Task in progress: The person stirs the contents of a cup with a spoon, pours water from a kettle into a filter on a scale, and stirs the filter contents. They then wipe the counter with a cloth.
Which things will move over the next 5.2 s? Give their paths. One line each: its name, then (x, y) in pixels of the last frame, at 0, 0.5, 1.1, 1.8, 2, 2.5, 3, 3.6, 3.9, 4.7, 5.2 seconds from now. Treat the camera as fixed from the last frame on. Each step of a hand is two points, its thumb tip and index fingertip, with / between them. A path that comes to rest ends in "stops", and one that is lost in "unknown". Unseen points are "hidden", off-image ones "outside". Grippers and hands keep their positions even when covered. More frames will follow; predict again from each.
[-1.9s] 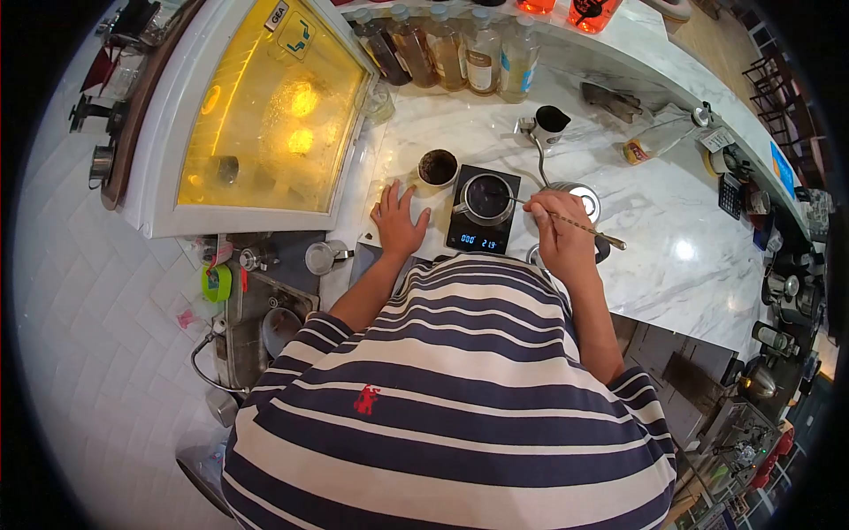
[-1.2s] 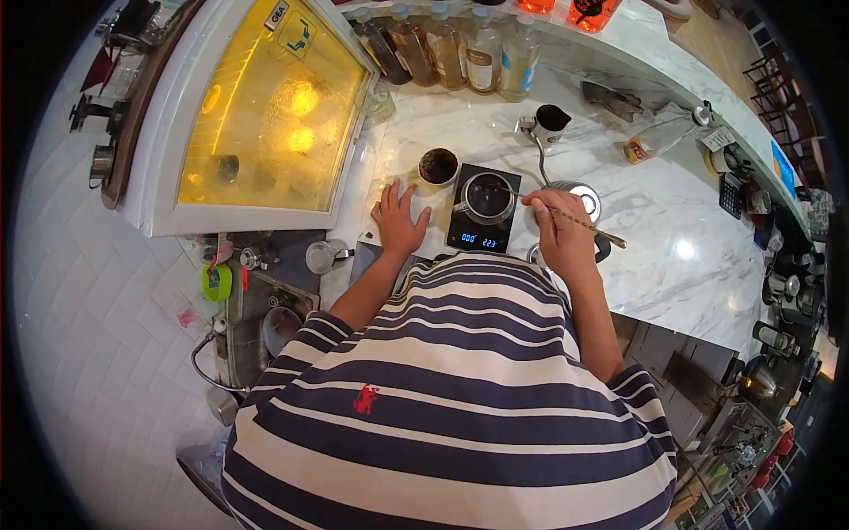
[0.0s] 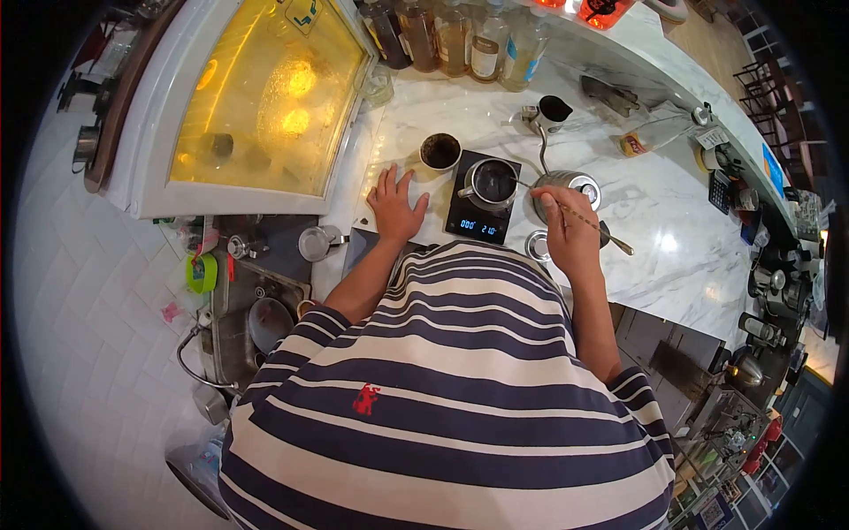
long twisted metal bar spoon: (568, 209) (566, 214) (556, 225) (561, 217) (558, 220) (556, 214) (557, 218) (549, 214) (551, 218) (555, 220) (583, 230)
left hand: (425, 196)/(410, 172) (425, 197)/(410, 173) (424, 198)/(409, 173) (425, 197)/(409, 173) (425, 197)/(409, 173) (425, 197)/(409, 173) (425, 198)/(409, 173) (443, 186)/(421, 141) (455, 181)/(434, 136) (448, 163)/(423, 131) (448, 167)/(424, 129)
right hand: (544, 196)/(538, 193) (543, 196)/(536, 196) (534, 209)/(531, 206) (538, 204)/(535, 201) (534, 205)/(531, 202) (537, 201)/(534, 198) (540, 204)/(535, 201) (531, 200)/(527, 197) (534, 202)/(530, 200) (536, 203)/(532, 202) (573, 215)/(560, 211)

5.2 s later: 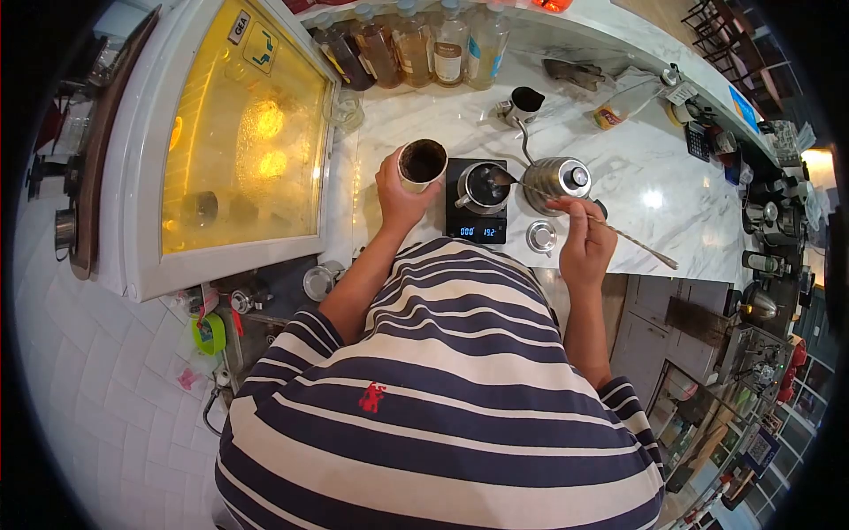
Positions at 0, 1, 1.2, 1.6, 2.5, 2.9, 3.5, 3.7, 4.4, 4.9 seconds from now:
long twisted metal bar spoon: (586, 216) (566, 217) (569, 224) (566, 232) (576, 202) (572, 213) (570, 216) (572, 206) (564, 186) (579, 198)
paper cup of coffee grounds: (422, 164) (451, 179) (455, 180) (457, 177) (467, 177) (467, 177) (466, 176) (470, 175) (462, 173) (406, 160)
left hand: (437, 180)/(406, 147) (464, 200)/(430, 145) (466, 200)/(435, 145) (470, 197)/(438, 142) (476, 201)/(451, 145) unknown
right hand: (574, 203)/(560, 202) (543, 200)/(526, 200) (534, 205)/(523, 204) (526, 210)/(516, 208) (563, 186)/(536, 188) (545, 194)/(525, 195) (539, 197)/(522, 200) (553, 188)/(529, 196) (592, 176)/(566, 179) (595, 193)/(573, 193)

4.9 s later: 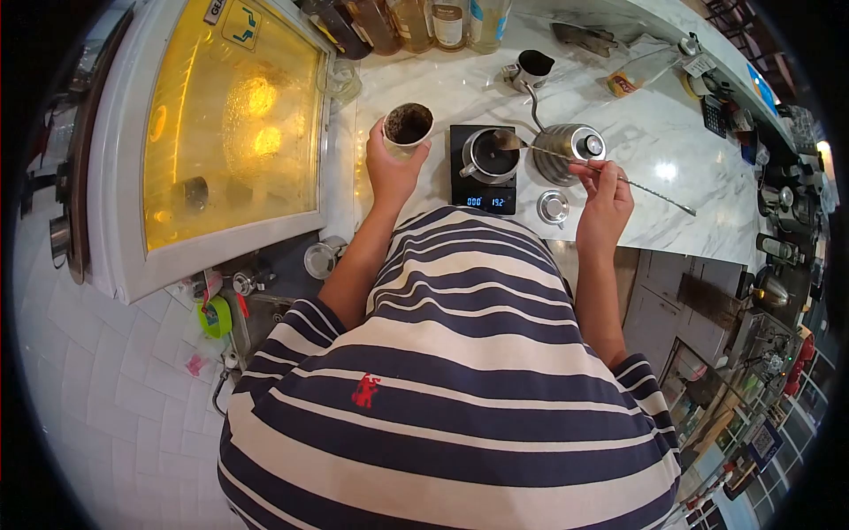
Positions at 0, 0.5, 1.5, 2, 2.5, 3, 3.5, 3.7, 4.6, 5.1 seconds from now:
long twisted metal bar spoon: (594, 168) (583, 178) (569, 189) (568, 192) (560, 193) (560, 184) (567, 182) (555, 189) (565, 184) (567, 193)
paper cup of coffee grounds: (406, 129) (418, 142) stops
left hand: (428, 143)/(389, 117) (433, 159)/(398, 135) (437, 180)/(404, 156) stops
right hand: (612, 164)/(588, 162) (576, 167)/(556, 165) (555, 172)/(544, 170) (546, 177)/(540, 173) (537, 176)/(532, 174) (538, 170)/(532, 168) (545, 170)/(538, 169) (533, 172)/(529, 171) (540, 171)/(534, 169) (544, 177)/(538, 173)

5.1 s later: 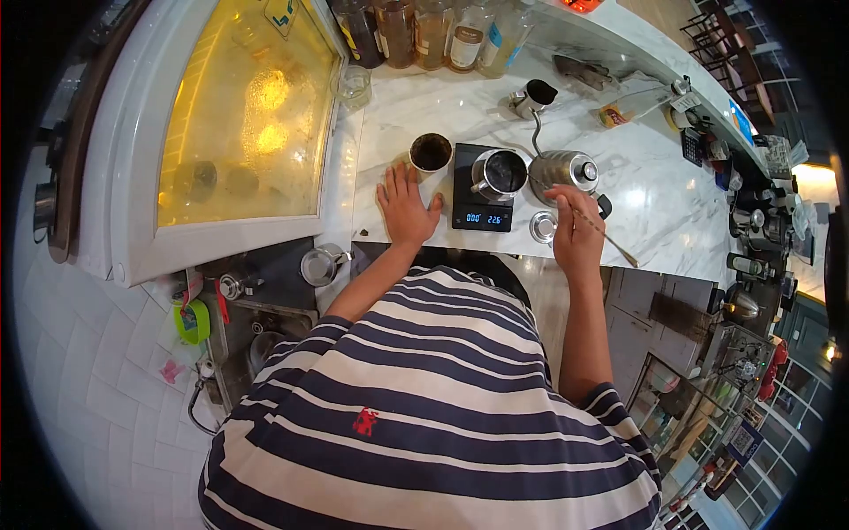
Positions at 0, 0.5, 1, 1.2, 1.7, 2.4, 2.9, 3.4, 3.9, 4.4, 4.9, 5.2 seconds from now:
long twisted metal bar spoon: (574, 212) (566, 214) (567, 215) (577, 213) (574, 224) (584, 221) (619, 215) (651, 131) (612, 88) (601, 84) (588, 62) (585, 59)
right hand: (555, 196)/(549, 193) (549, 198)/(544, 197) (545, 199)/(541, 195) (553, 200)/(550, 195) (550, 207)/(546, 202) (552, 202)/(550, 198) (588, 199)/(574, 197) (640, 125)/(622, 122) (582, 85)/(570, 92) (583, 85)/(573, 88) (564, 61)/(556, 70) (556, 58)/(550, 70)

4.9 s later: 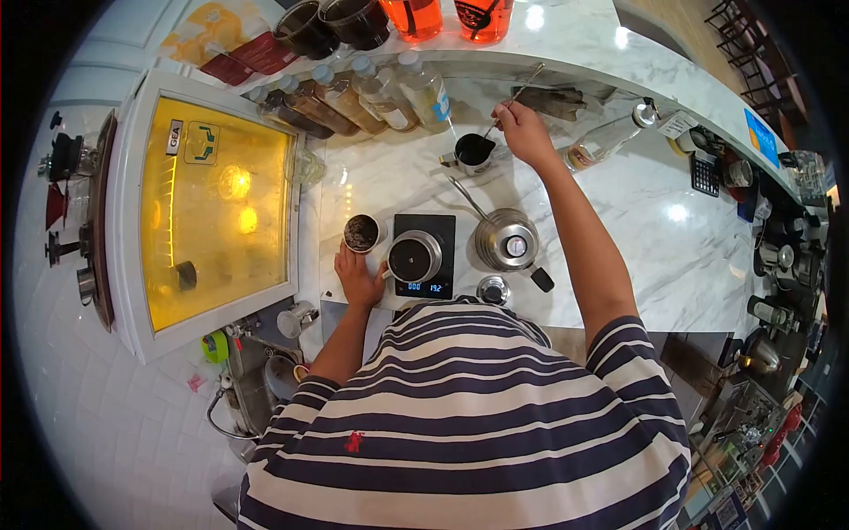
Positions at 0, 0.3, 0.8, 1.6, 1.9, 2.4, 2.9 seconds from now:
long twisted metal bar spoon: (504, 111) (500, 107) (473, 102) (453, 103) stops
right hand: (497, 106)/(495, 116) (487, 104)/(487, 118) (467, 109)/(472, 115) (488, 113)/(497, 117) (526, 108)/(535, 103) (542, 107)/(542, 91) (537, 107)/(544, 100)

